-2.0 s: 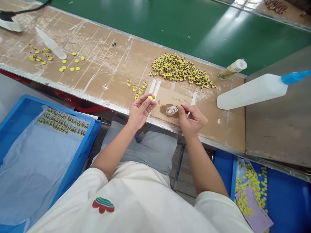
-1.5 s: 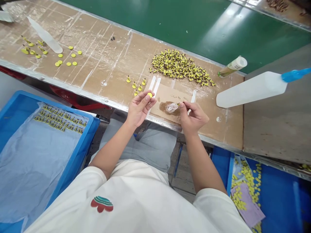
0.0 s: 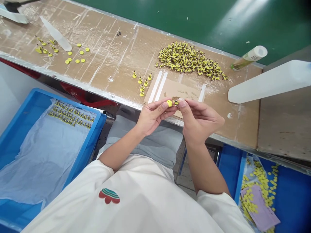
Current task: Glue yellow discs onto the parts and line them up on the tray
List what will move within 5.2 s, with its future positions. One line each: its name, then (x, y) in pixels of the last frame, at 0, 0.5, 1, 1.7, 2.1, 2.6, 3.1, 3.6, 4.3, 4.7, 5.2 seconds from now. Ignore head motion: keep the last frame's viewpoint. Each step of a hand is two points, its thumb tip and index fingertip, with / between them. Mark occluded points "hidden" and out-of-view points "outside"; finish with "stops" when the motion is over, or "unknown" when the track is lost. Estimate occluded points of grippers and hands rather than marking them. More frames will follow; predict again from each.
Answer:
yellow disc: (169, 103) (169, 103) (169, 104) (166, 104) (167, 104) (164, 106) (151, 112) (107, 131) (68, 138) (60, 140) (61, 138)
small yellow and brown part: (176, 103) (174, 102) (172, 104) (168, 105) (169, 105) (167, 107) (154, 113) (109, 130) (70, 137) (61, 139) (62, 137)
left hand: (168, 104)/(170, 99) (168, 104)/(171, 100) (168, 105)/(170, 101) (166, 106)/(167, 101) (168, 110)/(169, 100) (166, 113)/(164, 101) (152, 119)/(152, 109) (106, 139)/(103, 129) (69, 144)/(65, 136) (61, 144)/(58, 138) (62, 139)/(63, 137)
right hand: (183, 103)/(186, 100) (179, 104)/(183, 101) (177, 106)/(181, 103) (172, 107)/(176, 104) (173, 106)/(178, 103) (171, 108)/(176, 104) (157, 111)/(162, 108) (110, 129)/(116, 123) (68, 136)/(76, 129) (61, 138)/(68, 131) (92, 132)/(97, 126)

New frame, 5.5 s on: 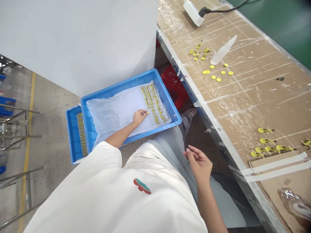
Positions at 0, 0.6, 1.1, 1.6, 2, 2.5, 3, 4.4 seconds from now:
small figure on yellow disc: (259, 150) (259, 150) (259, 150) (259, 150) (264, 149) (271, 148) (272, 150) (156, 115)
small figure on yellow disc: (255, 154) (255, 154) (255, 154) (255, 154) (259, 152) (264, 150) (266, 144) (149, 113)
left hand: (148, 114)/(147, 112) (149, 111)/(148, 110) (149, 111)/(148, 109) (147, 109)/(146, 108) (168, 115)/(168, 112) (226, 136)/(234, 135) (269, 150)/(276, 145) (149, 114)/(148, 113)
right hand: (187, 149)/(189, 146) (184, 151)/(186, 148) (184, 151)/(184, 149) (248, 159)/outside (265, 144)/(279, 146) (276, 145)/(276, 146) (292, 149)/(296, 148) (155, 115)/(157, 114)

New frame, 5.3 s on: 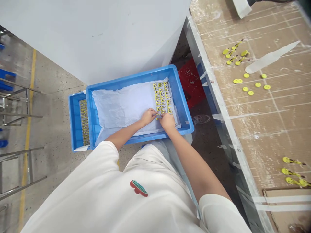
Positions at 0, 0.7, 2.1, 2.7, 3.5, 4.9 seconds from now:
small figure on yellow disc: (304, 183) (304, 183) (304, 183) outside (183, 128) (160, 117)
small figure on yellow disc: (291, 181) (291, 181) (291, 181) (294, 175) (180, 129) (155, 119)
left hand: (156, 116)/(159, 113) (157, 119)/(158, 114) (157, 114)/(155, 111) (156, 113)/(155, 111) (165, 125)/(165, 117) (156, 119)/(154, 117)

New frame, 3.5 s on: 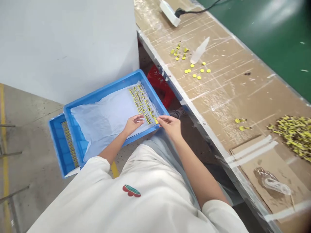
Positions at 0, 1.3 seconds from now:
small figure on yellow disc: (157, 120) (143, 118)
small figure on yellow disc: (156, 122) (138, 120)
left hand: (144, 122)/(144, 116) (138, 120)/(136, 119)
right hand: (160, 119)/(160, 118) (142, 119)/(143, 116)

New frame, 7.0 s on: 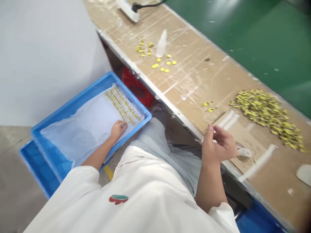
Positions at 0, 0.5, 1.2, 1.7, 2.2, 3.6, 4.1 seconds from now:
small figure on yellow disc: (207, 104) (207, 104) (147, 130) (120, 121) (117, 125) (125, 127) (126, 127)
small figure on yellow disc: (210, 109) (213, 107) (149, 134) (129, 124) (127, 125) (127, 125) (130, 125)
left hand: (127, 126)/(127, 124) (127, 124)/(128, 124) (146, 132)/(147, 125) (118, 124)/(119, 122) (117, 126)/(116, 127) (128, 128)/(126, 128) (127, 131)/(126, 127)
right hand: (216, 128)/(222, 125) (209, 106)/(217, 101) (150, 131)/(149, 129) (129, 124)/(130, 120) (128, 125)/(127, 125) (127, 127)/(127, 125) (132, 126)/(131, 126)

